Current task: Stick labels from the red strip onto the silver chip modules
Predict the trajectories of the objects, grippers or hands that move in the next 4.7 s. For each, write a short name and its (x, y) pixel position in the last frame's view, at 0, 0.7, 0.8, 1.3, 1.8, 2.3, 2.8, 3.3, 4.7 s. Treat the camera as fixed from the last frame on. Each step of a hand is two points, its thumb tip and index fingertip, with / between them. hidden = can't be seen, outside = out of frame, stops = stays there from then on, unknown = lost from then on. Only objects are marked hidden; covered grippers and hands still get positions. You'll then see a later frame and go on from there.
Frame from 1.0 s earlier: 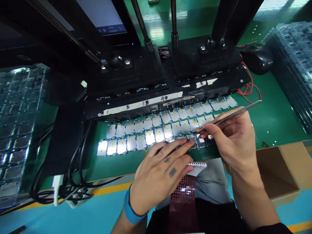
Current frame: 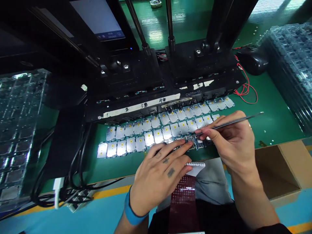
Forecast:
metal tweezers: (228, 124) (257, 169) (248, 164) (237, 163) (235, 160) (235, 160) (236, 160) (247, 116) (241, 125)
red label strip: (184, 198) (187, 207) (187, 207) (184, 207) (183, 207) (183, 207) (183, 206) (188, 196) (196, 195)
left hand: (191, 164)/(190, 163) (185, 166)/(186, 161) (185, 166)/(185, 162) (184, 165)/(184, 163) (185, 165)/(184, 163) (184, 166)/(183, 163) (184, 165)/(183, 163) (198, 171)/(196, 169) (203, 166)/(199, 161)
right hand: (203, 129)/(213, 128) (222, 171)/(251, 163) (214, 168)/(239, 163) (206, 163)/(232, 161) (207, 161)/(231, 159) (205, 163)/(230, 160) (204, 163)/(229, 161) (219, 119)/(235, 119) (212, 132)/(225, 127)

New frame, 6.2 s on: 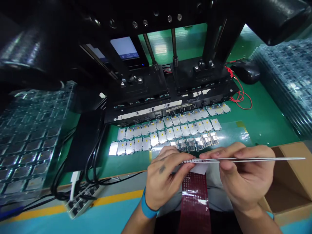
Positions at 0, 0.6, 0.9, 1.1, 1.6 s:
metal tweezers: (249, 159) (248, 159) (247, 158) (246, 158) (243, 119)
red label strip: (195, 198) (194, 199) (194, 199) (194, 199) (207, 191)
left hand: (192, 163)/(194, 159) (192, 164)/(194, 160) (192, 163)/(195, 161) (192, 163)/(194, 160) (211, 165)/(210, 162)
right hand: (220, 163)/(242, 157) (218, 161)/(240, 157) (216, 161)/(239, 157) (222, 158)/(243, 155) (221, 121)/(234, 120)

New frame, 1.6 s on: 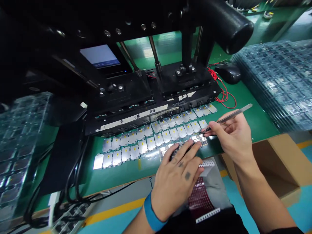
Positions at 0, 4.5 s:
metal tweezers: (227, 118) (290, 134)
left hand: (201, 167)/(201, 164) (182, 160)/(180, 146)
right hand: (207, 122)/(220, 120) (298, 130)/(265, 136)

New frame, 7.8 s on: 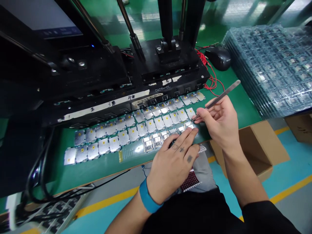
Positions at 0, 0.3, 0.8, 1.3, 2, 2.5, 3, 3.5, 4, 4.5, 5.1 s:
metal tweezers: (217, 100) (221, 118) (266, 143) (284, 86) (244, 91) (234, 102) stops
red label strip: (191, 178) (190, 178) (195, 175) (238, 113) (233, 72) stops
silver chip module: (191, 128) (191, 128) (191, 128) (191, 128) (191, 128) (191, 128) (197, 134) hidden hidden hidden hidden
left hand: (198, 152)/(196, 148) (198, 152)/(196, 148) (194, 157)/(197, 155) (181, 155)/(182, 138) (181, 157)/(190, 153) (164, 152)/(169, 143) (186, 148)/(189, 140) (183, 131)/(183, 124) (184, 136)/(186, 131) (172, 142)/(173, 134) (162, 144)/(167, 138)
right hand: (196, 111)/(206, 109) (195, 121)/(202, 119) (233, 147)/(232, 149) (246, 87)/(263, 84) (239, 97)/(240, 96) (217, 121)/(214, 116) (205, 144)/(198, 142) (195, 129)/(190, 125) (191, 134)/(189, 130) (189, 139)/(186, 133) (178, 137)/(174, 137)

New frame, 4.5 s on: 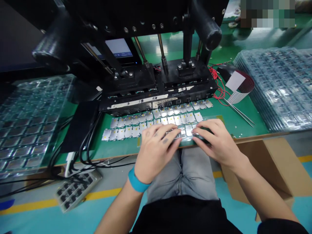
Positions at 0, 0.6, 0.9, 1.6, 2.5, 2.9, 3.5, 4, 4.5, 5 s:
left hand: (179, 138)/(181, 132) (171, 138)/(175, 134) (170, 129)/(171, 129) (175, 140)/(179, 136) (177, 144)/(182, 136) (178, 144)/(182, 136) (156, 148)/(161, 139) (155, 144)/(158, 141) (158, 145)/(162, 140) (159, 145)/(164, 136)
right hand: (193, 138)/(191, 133) (184, 135)/(181, 135) (182, 127)/(180, 126) (190, 139)/(185, 136) (191, 140)/(185, 135) (191, 140)/(186, 135) (170, 146)/(168, 138) (171, 141)/(165, 141) (171, 142)/(167, 139) (172, 141)/(168, 138)

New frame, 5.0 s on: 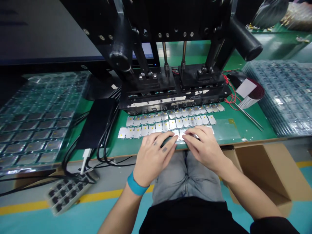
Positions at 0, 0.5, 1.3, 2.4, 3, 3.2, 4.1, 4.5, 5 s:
metal tweezers: (249, 116) (249, 116) (245, 114) (257, 107) stops
silver chip module: hidden (176, 134) (189, 134) stops
left hand: (173, 145)/(178, 136) (172, 144)/(178, 137) (187, 158)/(197, 151) (229, 153)/(236, 138) stops
right hand: (187, 142)/(182, 139) (208, 137)/(204, 134) (251, 122)/(245, 118) (245, 112)/(248, 109) (242, 113)/(248, 110) (242, 113)/(247, 110) (243, 112)/(248, 110) (243, 112)/(249, 110) (244, 112)/(250, 109)

